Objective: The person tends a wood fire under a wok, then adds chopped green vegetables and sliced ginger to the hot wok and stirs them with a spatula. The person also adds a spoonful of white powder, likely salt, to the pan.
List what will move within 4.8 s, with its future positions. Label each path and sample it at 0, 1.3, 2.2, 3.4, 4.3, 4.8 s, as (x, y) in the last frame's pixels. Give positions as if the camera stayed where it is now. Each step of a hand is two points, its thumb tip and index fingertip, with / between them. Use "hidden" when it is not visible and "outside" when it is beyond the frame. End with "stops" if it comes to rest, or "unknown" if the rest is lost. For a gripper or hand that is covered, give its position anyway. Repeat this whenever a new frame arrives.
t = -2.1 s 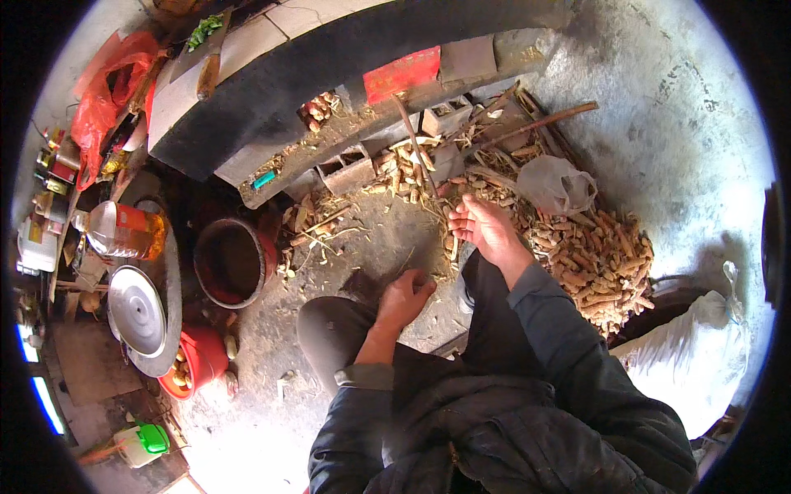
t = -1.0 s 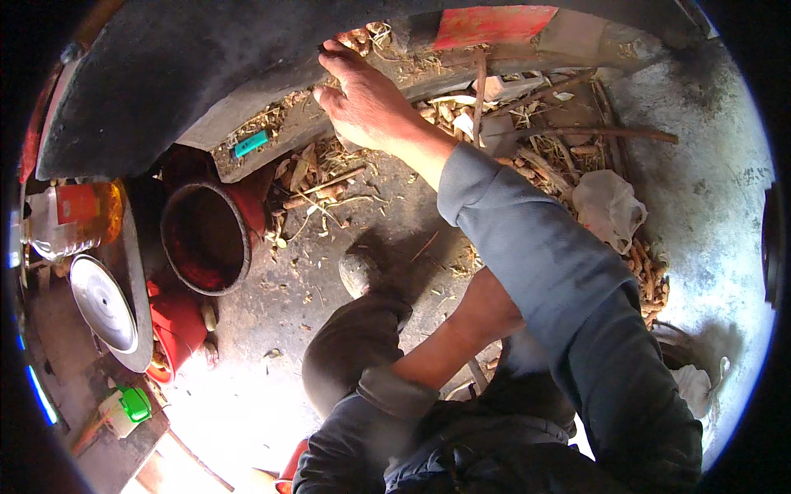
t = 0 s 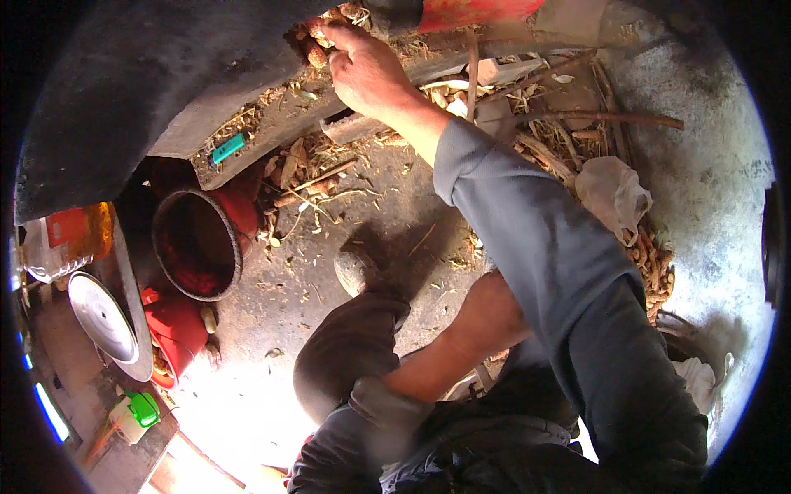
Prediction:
left hand: (538, 310)/(540, 287) (543, 318)/(547, 288) (545, 322)/(547, 293) (542, 323)/(543, 299) (540, 313)/(541, 295) (535, 325)/(541, 299)
right hand: (335, 52)/(323, 28) (320, 57)/(316, 47) (332, 36)/(337, 9) (309, 43)/(314, 5) (320, 44)/(314, 21) (330, 87)/(323, 57)

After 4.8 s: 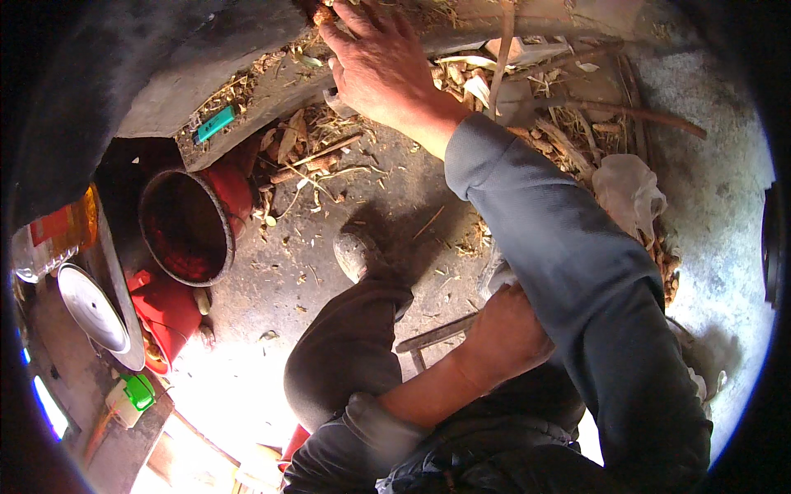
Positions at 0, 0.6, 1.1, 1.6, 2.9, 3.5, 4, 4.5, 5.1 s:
bunch of dried corn cobs: (323, 14) hidden hidden hidden hidden hidden outside stops
left hand: (551, 334)/(559, 306) (563, 323)/(564, 304) (553, 333)/(556, 300) (554, 332)/(562, 301) (559, 331)/(562, 298) (555, 333)/(559, 301) (565, 297)/(560, 272) (489, 248)/(524, 218) (340, 374)/(401, 335)
right hand: (338, 52)/(332, 17) (315, 20)/outside (323, 25)/outside (328, 19)/outside (320, 10)/outside (328, 0)/outside (440, 66)/(428, 43) (527, 289)/(527, 247) (412, 413)/(406, 384)

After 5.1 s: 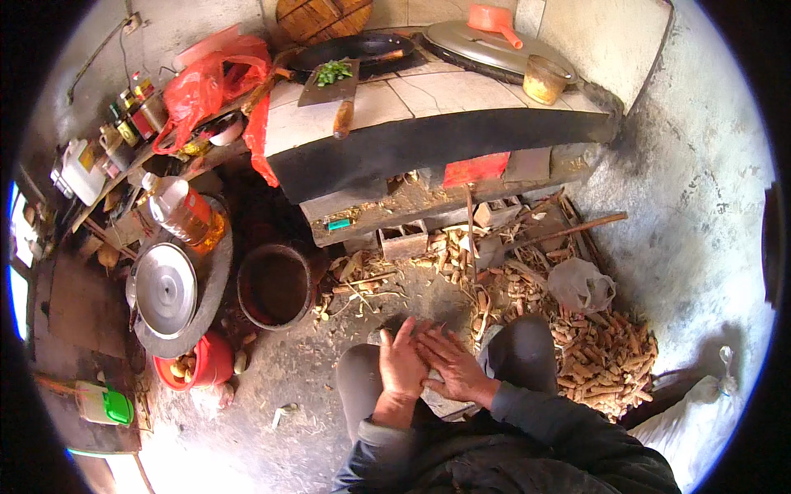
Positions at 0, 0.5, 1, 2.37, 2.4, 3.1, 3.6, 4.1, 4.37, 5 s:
left hand: (382, 332)/(417, 317) (414, 359)/(421, 347) (449, 355)/(449, 358) (450, 351)/(450, 349) stops
right hand: (420, 382)/(418, 345) (470, 347)/(470, 335) (546, 289)/(536, 287) (549, 279)/(536, 279) stops

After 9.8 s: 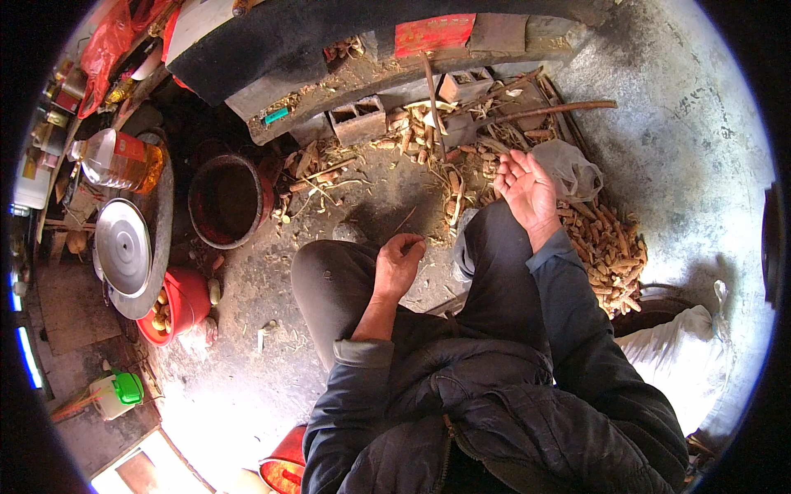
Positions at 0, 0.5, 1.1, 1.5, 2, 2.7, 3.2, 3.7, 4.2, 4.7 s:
left hand: (421, 244)/(420, 241) (421, 244)/(421, 241) (421, 244)/(421, 241) (422, 244)/(421, 242) (422, 246)/(422, 242) (423, 245)/(422, 242) (424, 245)/(424, 243) (430, 243)/(430, 241) (419, 244)/(421, 241) (401, 227)/(419, 230)
right hand: (532, 154)/(511, 154) (532, 154)/(511, 154) (530, 153)/(510, 153) (530, 155)/(511, 153) (530, 154)/(510, 153) (530, 154)/(510, 152) (528, 153)/(508, 151) (307, 321)/(303, 299) outside (421, 240)/(419, 225)

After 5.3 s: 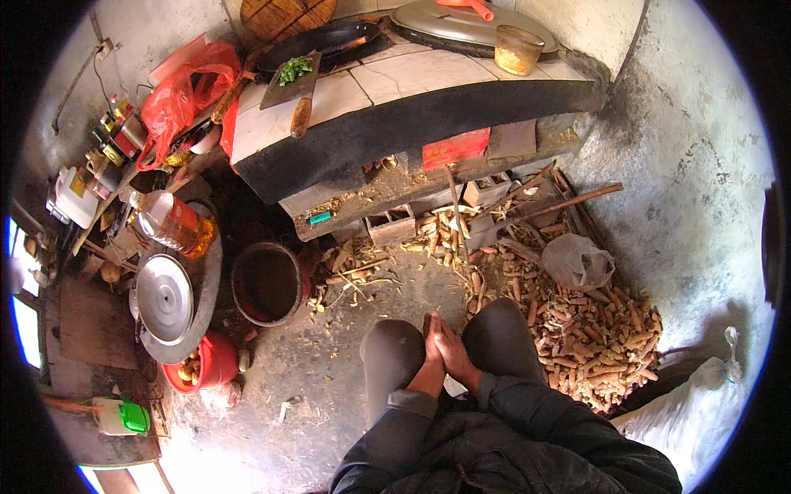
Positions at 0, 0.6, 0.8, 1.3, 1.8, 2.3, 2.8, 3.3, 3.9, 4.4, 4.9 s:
metal spatula with wooden handle: (345, 47) (345, 47) (345, 47) (345, 47) (345, 47) (345, 47) (345, 47) (336, 51) (344, 47) (345, 54) (374, 49)
left hand: (432, 319)/(437, 314) (430, 317)/(443, 320) (400, 318)/(420, 318) (423, 322)/(421, 330) (446, 342)/(447, 348) (405, 367)/(419, 375) (322, 403)/(331, 407) (332, 352)/(340, 357) (288, 273)/(291, 274) (274, 235)/(276, 234) (283, 168)/(274, 170)
right hand: (432, 334)/(433, 315) (441, 328)/(437, 328) (513, 284)/(483, 294) (478, 290)/(495, 292) (459, 326)/(474, 332) (473, 378)/(481, 379) (387, 140)/(397, 148) (357, 46)/(360, 39) (358, 41)/(360, 42) (369, 47)/(368, 44) (405, 44)/(400, 40)

